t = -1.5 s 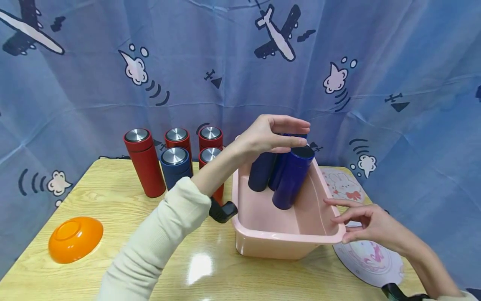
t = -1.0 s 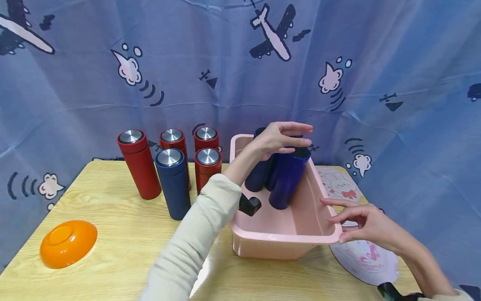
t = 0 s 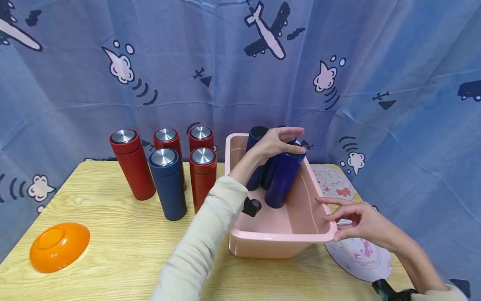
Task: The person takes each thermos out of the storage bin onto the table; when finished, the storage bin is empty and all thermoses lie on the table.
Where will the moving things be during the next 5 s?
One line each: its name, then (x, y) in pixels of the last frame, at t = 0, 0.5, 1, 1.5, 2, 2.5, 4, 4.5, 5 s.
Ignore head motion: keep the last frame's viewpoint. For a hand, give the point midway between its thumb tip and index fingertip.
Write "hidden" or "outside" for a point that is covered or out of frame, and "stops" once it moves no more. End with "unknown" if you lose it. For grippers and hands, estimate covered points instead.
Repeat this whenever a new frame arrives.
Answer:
glossy blue thermos: (284, 176) (284, 176) (285, 176) (285, 177) (286, 176) (293, 166) (234, 157) (201, 166) (174, 176)
left hand: (311, 140) (308, 145) (303, 154) (300, 155) (303, 152) (310, 146) (252, 124) (215, 135) (185, 147)

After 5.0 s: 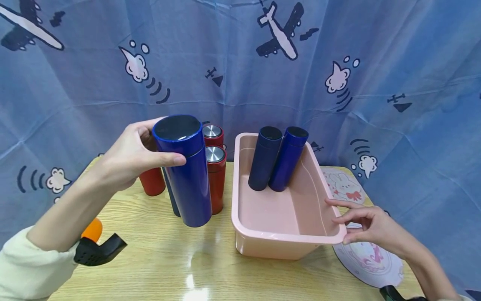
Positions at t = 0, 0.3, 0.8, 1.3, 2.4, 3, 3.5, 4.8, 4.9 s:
glossy blue thermos: (187, 172) (174, 182) (150, 201) (129, 209) (132, 184) (139, 181) stops
left hand: (198, 145) (185, 162) (157, 183) (137, 189) (136, 165) (141, 163) (146, 165) (141, 167) (141, 167)

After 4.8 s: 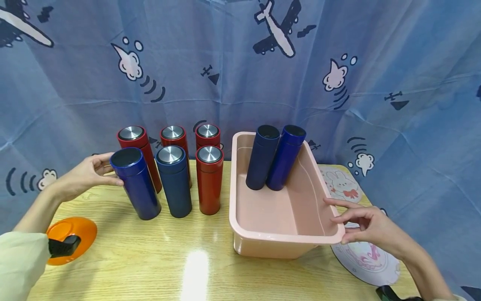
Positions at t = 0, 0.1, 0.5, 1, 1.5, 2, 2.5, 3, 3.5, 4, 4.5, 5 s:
left hand: (136, 168) (136, 167) (133, 169) (123, 169) (99, 162) (151, 165) (228, 150) (295, 123) (299, 115) (290, 111) (285, 125) (281, 137)

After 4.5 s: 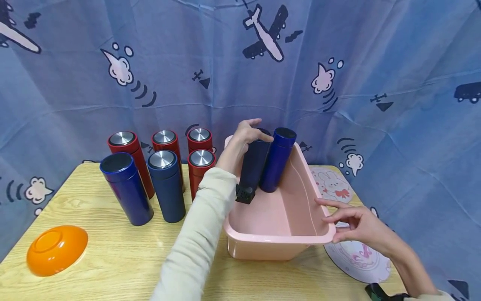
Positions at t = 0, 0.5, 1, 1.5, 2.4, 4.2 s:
matte navy thermos with black top: (255, 162) (254, 162) (264, 163) (275, 162) (257, 187) (180, 158)
left hand: (275, 128) (272, 139) (281, 138) (291, 134) (279, 160) (187, 111)

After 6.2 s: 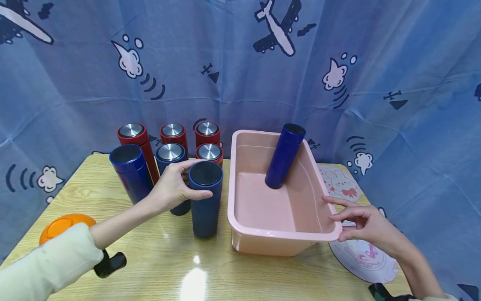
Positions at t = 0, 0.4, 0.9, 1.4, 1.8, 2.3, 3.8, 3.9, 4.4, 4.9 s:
left hand: (220, 179) (224, 182) (220, 183) (214, 187) (211, 187) (191, 183) (353, 142) (351, 132) (326, 117) (303, 118)

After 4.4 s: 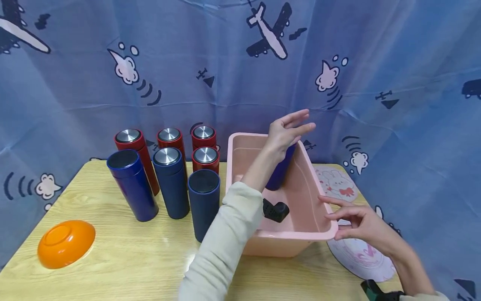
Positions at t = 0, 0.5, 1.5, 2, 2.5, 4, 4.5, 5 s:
glossy blue thermos: (282, 167) (282, 167) (281, 160) (282, 162) (288, 145) (271, 152) (226, 165) (193, 175)
left hand: (318, 117) (297, 119) (294, 144) (298, 147) (303, 124) (291, 121) unknown

